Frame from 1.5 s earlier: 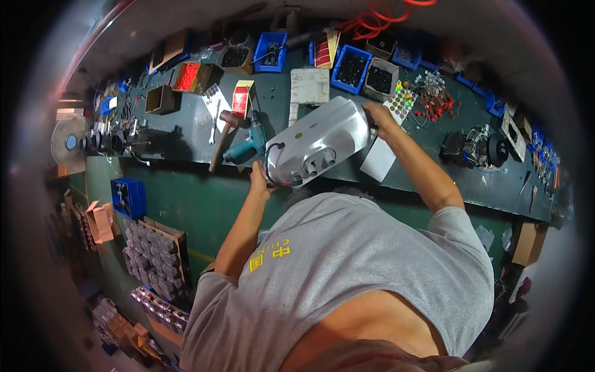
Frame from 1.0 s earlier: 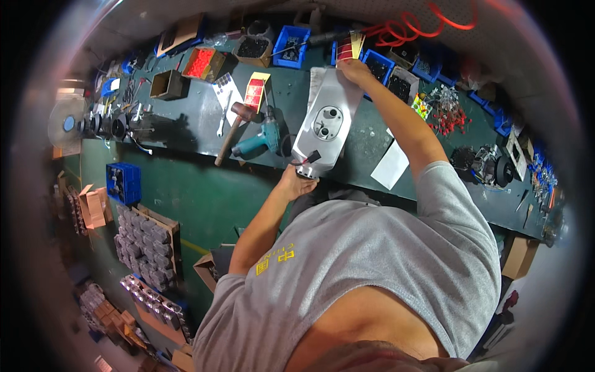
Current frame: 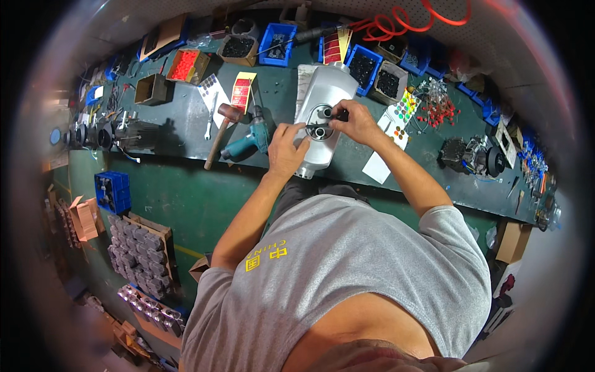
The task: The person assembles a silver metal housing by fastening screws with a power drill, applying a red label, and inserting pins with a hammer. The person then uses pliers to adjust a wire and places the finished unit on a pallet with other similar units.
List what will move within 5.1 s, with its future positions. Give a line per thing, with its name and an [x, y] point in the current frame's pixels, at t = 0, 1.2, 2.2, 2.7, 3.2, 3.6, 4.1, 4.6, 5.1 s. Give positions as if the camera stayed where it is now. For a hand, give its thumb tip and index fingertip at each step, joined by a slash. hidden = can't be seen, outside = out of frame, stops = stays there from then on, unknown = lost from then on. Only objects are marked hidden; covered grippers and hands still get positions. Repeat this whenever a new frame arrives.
red T-handle wrench: hidden hidden hidden [45, 86] [45, 86] [45, 86] [54, 70] hidden [35, 105]
left hand: [307, 140]/[303, 126] [319, 142]/[314, 128] [244, 166]/[243, 159] [182, 221]/[181, 216] [84, 180]/[83, 176] [53, 114]/[54, 113] [50, 67]/[54, 68] unknown
right hand: [332, 125]/[334, 116] [330, 101]/[332, 93] [293, 127]/[296, 126] [192, 175]/[194, 171] [159, 150]/[160, 149] [172, 119]/[174, 117] [193, 140]/[193, 142] [174, 171]/[178, 170] [196, 170]/[200, 169]

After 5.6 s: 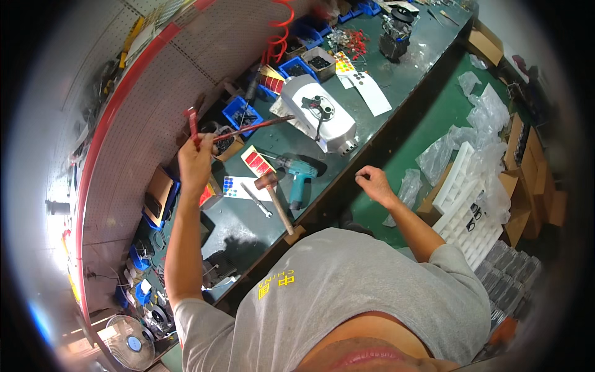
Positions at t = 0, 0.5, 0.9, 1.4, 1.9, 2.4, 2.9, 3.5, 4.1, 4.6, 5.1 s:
silver metal housing: [318, 113] [318, 113] [319, 110] [320, 110] [319, 112] [319, 114] [320, 113] [321, 111] [320, 118] [321, 114] [320, 209]
red T-handle wrench: [226, 135] [273, 97] [281, 88] [288, 81] [317, 65] [337, 56] [341, 53] [266, 145] [270, 169] stops
left hand: [206, 137]/[211, 142] [261, 91]/[260, 100] [258, 86]/[256, 98] [268, 80]/[264, 93] [312, 66]/[309, 78] [341, 68]/[329, 74] [347, 62]/[335, 70] [261, 149]/[264, 147] [311, 182]/[313, 183] [335, 161]/[350, 150] [343, 270]/[342, 261]
right hand: [357, 179]/[357, 176] [364, 141]/[365, 136] [331, 121]/[323, 96] [330, 123]/[316, 98] [329, 124]/[314, 100] [327, 125]/[312, 105] [327, 125]/[312, 105] [332, 122]/[317, 99] [296, 76]/[294, 74] [286, 75]/[286, 79] [284, 145]/[285, 149]

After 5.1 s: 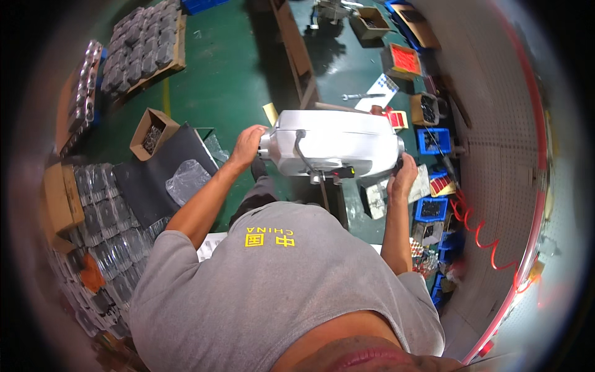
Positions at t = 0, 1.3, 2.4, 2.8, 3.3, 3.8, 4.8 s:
silver metal housing: [333, 144] [154, 44] [108, 58] [86, 80] [64, 111] [49, 138] [40, 163]
left hand: [260, 129]/[266, 133] [110, 90]/[115, 85] [82, 93]/[85, 93] [67, 114]/[70, 114] [51, 142]/[54, 141] [44, 167]/[47, 165] [35, 183]/[38, 182]
right hand: [405, 154]/[400, 152] outside/[211, 3] [134, 22]/[133, 26] [105, 45]/[106, 47] [76, 79]/[77, 82] [51, 112]/[52, 114] [42, 143]/[43, 144]

